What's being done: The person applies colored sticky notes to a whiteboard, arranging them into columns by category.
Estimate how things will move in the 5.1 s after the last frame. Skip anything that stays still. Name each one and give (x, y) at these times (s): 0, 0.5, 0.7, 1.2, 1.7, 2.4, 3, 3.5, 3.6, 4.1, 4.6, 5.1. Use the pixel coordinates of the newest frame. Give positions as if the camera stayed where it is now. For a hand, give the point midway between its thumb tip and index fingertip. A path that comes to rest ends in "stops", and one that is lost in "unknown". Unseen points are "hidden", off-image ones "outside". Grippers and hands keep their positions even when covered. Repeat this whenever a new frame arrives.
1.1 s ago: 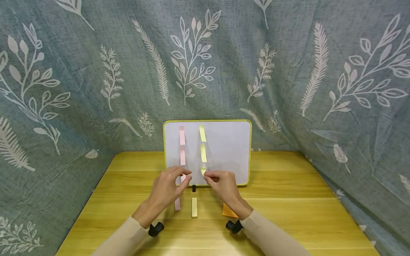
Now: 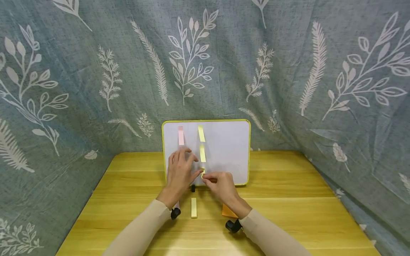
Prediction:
left hand: (204, 164) (206, 159) (207, 157) (208, 156) (207, 155) (207, 157) (206, 158) (205, 162) (205, 163) (207, 176) (217, 191) (226, 199)
right hand: (208, 177) (207, 177) (208, 177) (208, 178) (208, 178) (208, 179) (209, 182) (213, 182) (214, 182) (222, 186) (230, 191) (233, 199)

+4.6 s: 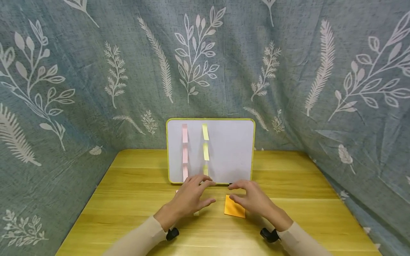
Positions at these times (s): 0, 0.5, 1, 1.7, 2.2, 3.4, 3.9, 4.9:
square orange sticky note: (234, 206) (234, 206) (234, 206) (234, 206) (234, 205) (233, 203) (232, 202) (236, 195)
left hand: (220, 190) (229, 198) (233, 203) stops
right hand: (233, 190) (236, 199) (237, 205) (236, 207) (237, 207) (238, 206) (240, 204) (242, 188)

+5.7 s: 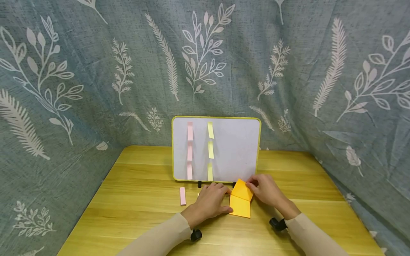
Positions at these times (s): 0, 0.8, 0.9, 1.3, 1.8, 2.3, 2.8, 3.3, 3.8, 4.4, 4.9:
square orange sticky note: (242, 190) (251, 178) (253, 176) (252, 168) (247, 154) (246, 143) (243, 137) (241, 133) (237, 131) (233, 129) (232, 130)
left hand: (236, 199) (236, 199) (237, 200) (237, 201) (238, 200) (233, 182) (229, 158) (224, 138) (224, 126) (226, 122) (228, 121)
right hand: (249, 182) (258, 174) (260, 172) (261, 165) (258, 156) (256, 149) (252, 143) (248, 139) (244, 137) (241, 135) (240, 136)

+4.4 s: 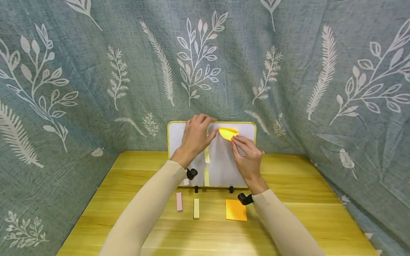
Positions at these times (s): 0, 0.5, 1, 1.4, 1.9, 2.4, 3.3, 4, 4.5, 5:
left hand: (221, 126) (223, 125) (223, 124) (224, 124) (224, 124) (224, 124) (224, 125) (223, 127) (222, 131) (228, 157)
right hand: (236, 139) (235, 140) (234, 142) (230, 144) (225, 143) (224, 143) (233, 142) (240, 145) (245, 155) (245, 172)

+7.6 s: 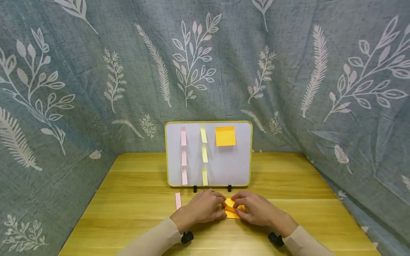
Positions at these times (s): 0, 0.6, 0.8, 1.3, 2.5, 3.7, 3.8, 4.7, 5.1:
square orange sticky note: (234, 207) (233, 207) (233, 207) (233, 205) (235, 201) (237, 195) (238, 195) (238, 192) (240, 189)
right hand: (239, 207) (239, 206) (238, 206) (238, 203) (239, 196) (243, 188) (243, 187) (245, 183) (247, 180)

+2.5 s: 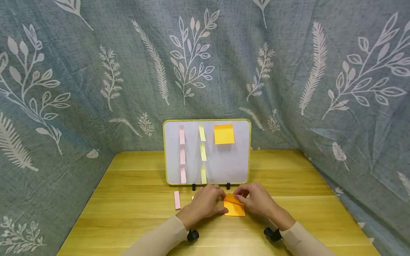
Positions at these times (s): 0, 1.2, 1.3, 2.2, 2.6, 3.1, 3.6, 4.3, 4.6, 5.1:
square orange sticky note: (234, 199) (236, 193) (236, 193) (237, 190) (239, 187) (243, 176) (242, 168) (236, 155) (234, 153) (229, 151)
left hand: (231, 202) (231, 200) (231, 200) (230, 200) (230, 200) (230, 200) (231, 201) (231, 192) (229, 185) (219, 166)
right hand: (238, 194) (242, 186) (242, 185) (244, 181) (245, 178) (250, 169) (250, 163) (245, 159) (243, 159) (235, 157)

